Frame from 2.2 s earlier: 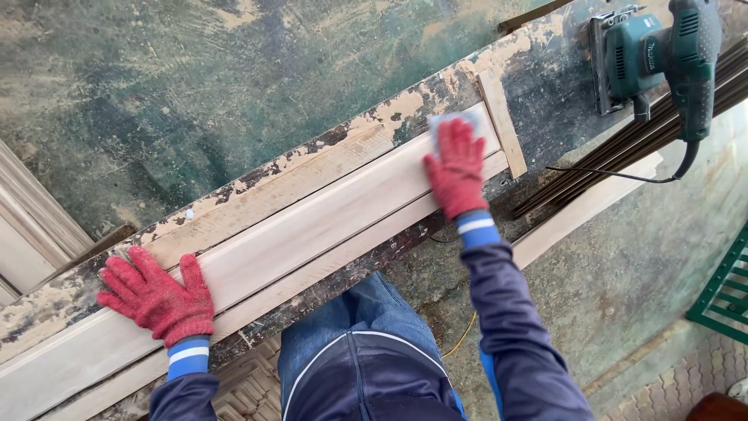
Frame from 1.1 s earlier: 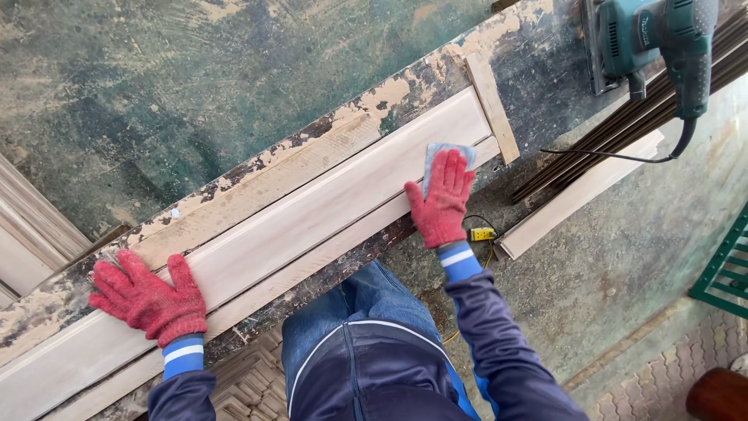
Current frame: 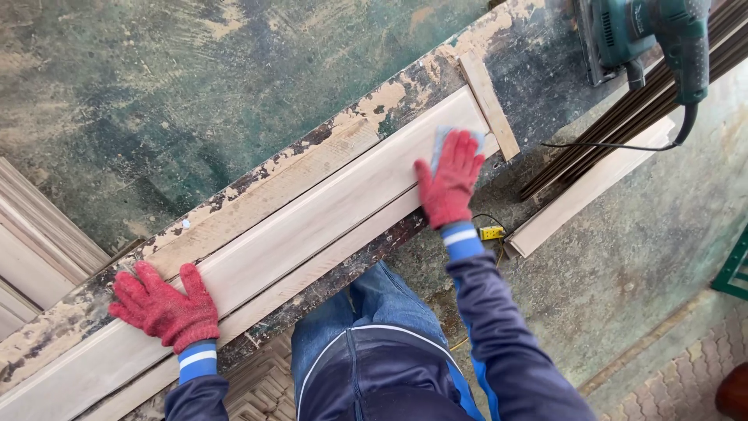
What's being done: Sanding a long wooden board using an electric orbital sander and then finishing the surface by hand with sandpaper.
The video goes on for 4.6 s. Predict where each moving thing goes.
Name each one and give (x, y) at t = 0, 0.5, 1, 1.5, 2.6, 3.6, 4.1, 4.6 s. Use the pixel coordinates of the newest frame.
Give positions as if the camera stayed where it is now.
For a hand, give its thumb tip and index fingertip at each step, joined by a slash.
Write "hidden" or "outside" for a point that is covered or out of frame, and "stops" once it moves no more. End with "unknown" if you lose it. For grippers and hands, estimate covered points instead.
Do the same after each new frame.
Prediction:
blue-gray sandpaper piece: (456, 147) (388, 166) (406, 155) (289, 241) (274, 255) (47, 383) (138, 319) (70, 372)
left hand: (188, 266)/(139, 264) (191, 270)/(133, 271) (185, 272)/(128, 271) (189, 272)/(133, 269) (195, 276)/(141, 273) (6, 387)/outside outside outside
right hand: (415, 166)/(452, 135) (359, 198)/(372, 157) (381, 186)/(387, 151) (290, 286)/(270, 254) (288, 299)/(265, 268) (75, 417)/(29, 418) (162, 364)/(145, 336) (103, 418)/(75, 396)

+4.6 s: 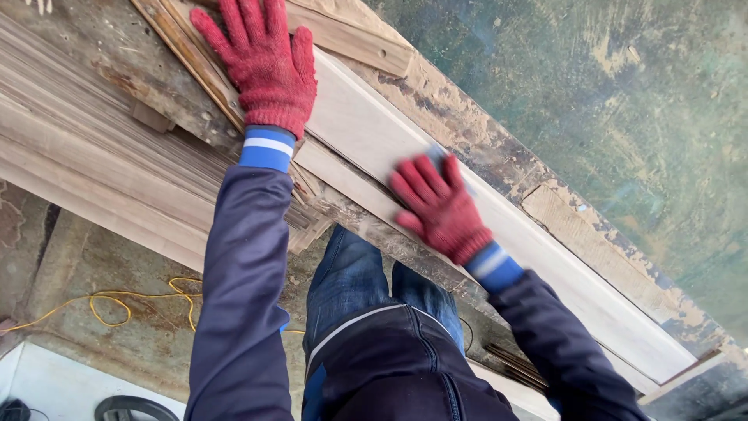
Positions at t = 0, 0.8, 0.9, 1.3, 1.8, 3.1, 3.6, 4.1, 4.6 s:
blue-gray sandpaper piece: (436, 165) (471, 186) (540, 247) (474, 172) (623, 310) (527, 257) (603, 334) (552, 283) (555, 279)
right hand: (395, 218)/(396, 171) (421, 248)/(428, 190) (482, 293)/(497, 246) (413, 228)/(426, 169) (562, 337)/(580, 303) (499, 261)/(518, 226) (579, 334)/(594, 309) (538, 291)/(549, 258) (541, 287)/(552, 252)

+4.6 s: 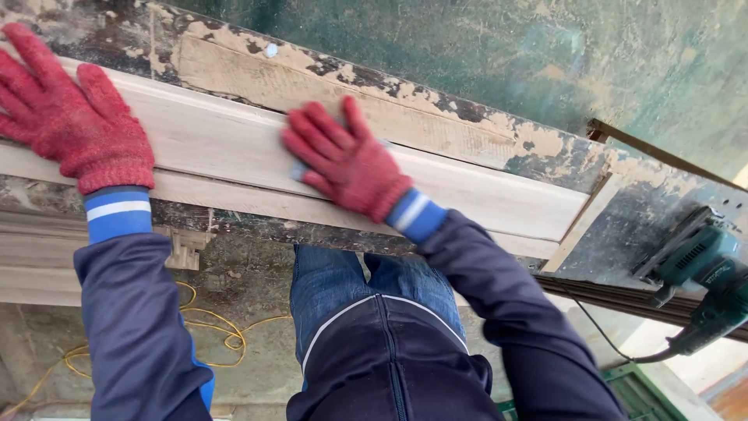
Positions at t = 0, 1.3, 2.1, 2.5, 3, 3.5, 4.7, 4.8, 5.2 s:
blue-gray sandpaper piece: (318, 164) (439, 193) (218, 160) outside outside outside outside outside outside
left hand: (90, 67)/(17, 34) (310, 99)/(259, 43) outside outside outside outside outside outside outside
right hand: (304, 181)/(289, 132) (425, 194)/(450, 160) (211, 179)/(205, 125) outside outside outside outside outside outside

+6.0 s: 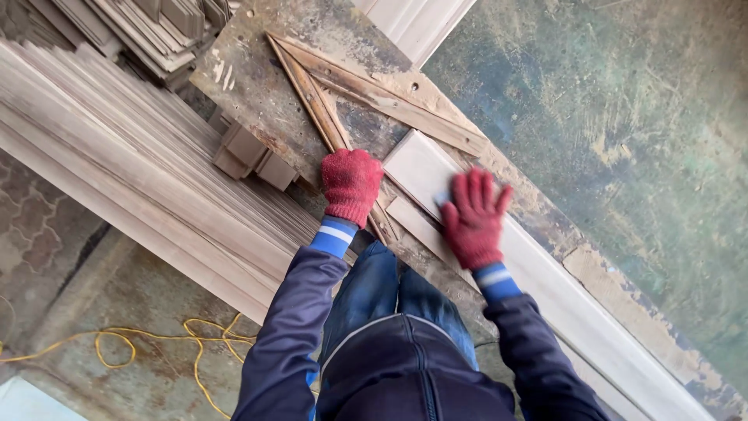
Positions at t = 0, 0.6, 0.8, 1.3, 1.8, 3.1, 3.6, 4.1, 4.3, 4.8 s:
blue-gray sandpaper piece: (456, 200) (527, 273) (543, 292) (401, 171) (359, 114) (397, 150) (392, 151) (373, 136) (445, 200) (405, 157)
long pale wooden board: (561, 302) (557, 303) (545, 302) (536, 304) (530, 312) (538, 316) (530, 317) (527, 313) (529, 314) (520, 305)
left hand: (373, 163)/(368, 166) (382, 127)/(353, 138) (364, 128)/(364, 138) (380, 112)/(419, 115) (375, 80)/(418, 98) (376, 82)/(417, 109) (374, 91)/(417, 109) (376, 86)/(419, 115) (377, 86)/(423, 107) (370, 86)/(413, 106)
right hand: (440, 204)/(455, 174) (515, 271)/(542, 255) (532, 289)/(557, 270) (388, 175)/(427, 144) (356, 110)/(398, 77) (388, 133)/(423, 136) (383, 134)/(417, 137) (367, 118)/(404, 126) (439, 180)/(466, 183) (395, 142)/(436, 136)

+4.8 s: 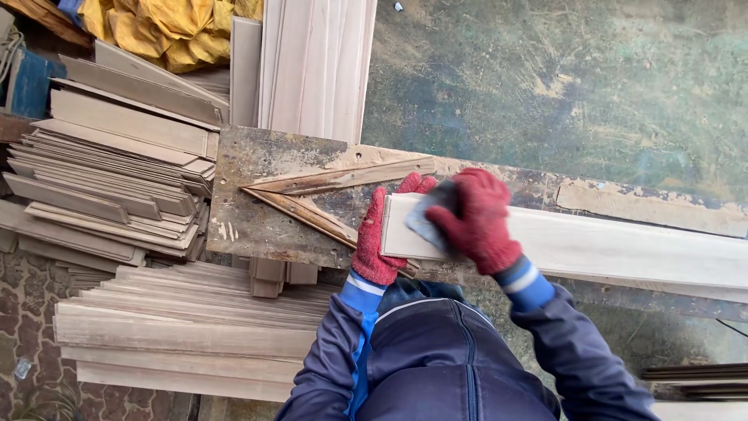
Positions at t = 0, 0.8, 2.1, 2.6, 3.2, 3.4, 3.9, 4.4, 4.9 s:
blue-gray sandpaper piece: (436, 216) (517, 205) (575, 222) (425, 209) (498, 223) (447, 226) (474, 232) (465, 239) (401, 217)
long pale wooden board: (625, 249) (635, 236) (628, 228) (629, 235) (640, 239) (644, 242) (642, 239) stops
left hand: (376, 189)/(413, 177) (379, 179)/(420, 167) (382, 246)/(376, 193) (374, 191)/(411, 186) (385, 180)/(425, 183) (386, 178)/(433, 182) (388, 177)/(429, 179) (386, 182)/(427, 181) (382, 191)/(421, 191)
right hand: (422, 212)/(446, 185) (508, 194)/(541, 161) (552, 216)/(574, 190) (413, 218)/(424, 189) (480, 224)/(491, 198) (435, 236)/(439, 213) (412, 243)/(413, 220) (477, 273)/(465, 225) (410, 255)/(406, 209)

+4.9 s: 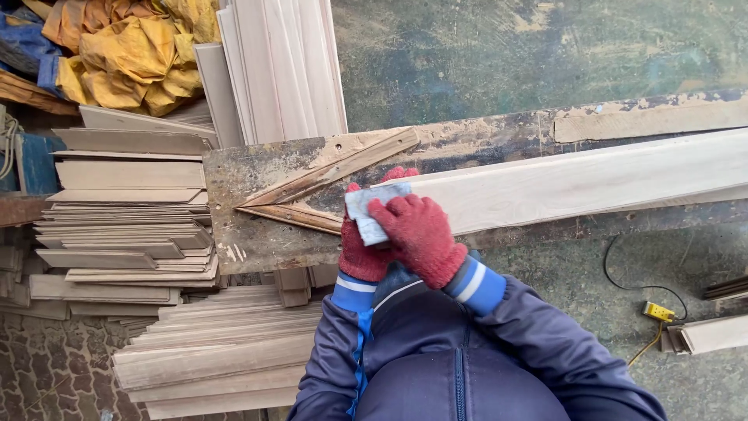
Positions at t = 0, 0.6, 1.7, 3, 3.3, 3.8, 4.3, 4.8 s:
blue-gray sandpaper piece: (375, 210) (435, 189) (508, 185) (523, 170) (380, 212) (415, 180) (537, 159) (631, 171)
long pale wooden board: (614, 178) (607, 178) (631, 174) (617, 178) (613, 166) (626, 175) (617, 171) (631, 175)
left hand: (351, 190)/(390, 180) (348, 179)/(393, 170) (356, 181)/(399, 168) (355, 183)/(398, 168) (355, 182)/(404, 173) (357, 180)/(395, 169) (357, 197)/(386, 181) (368, 201)/(374, 192)
right hand: (394, 245)/(377, 202) (434, 207)/(429, 184) (520, 174)/(517, 176) (493, 205)/(507, 169) (387, 279)/(381, 219) (411, 213)/(414, 177) (507, 188)/(518, 157) (609, 195)/(617, 169)

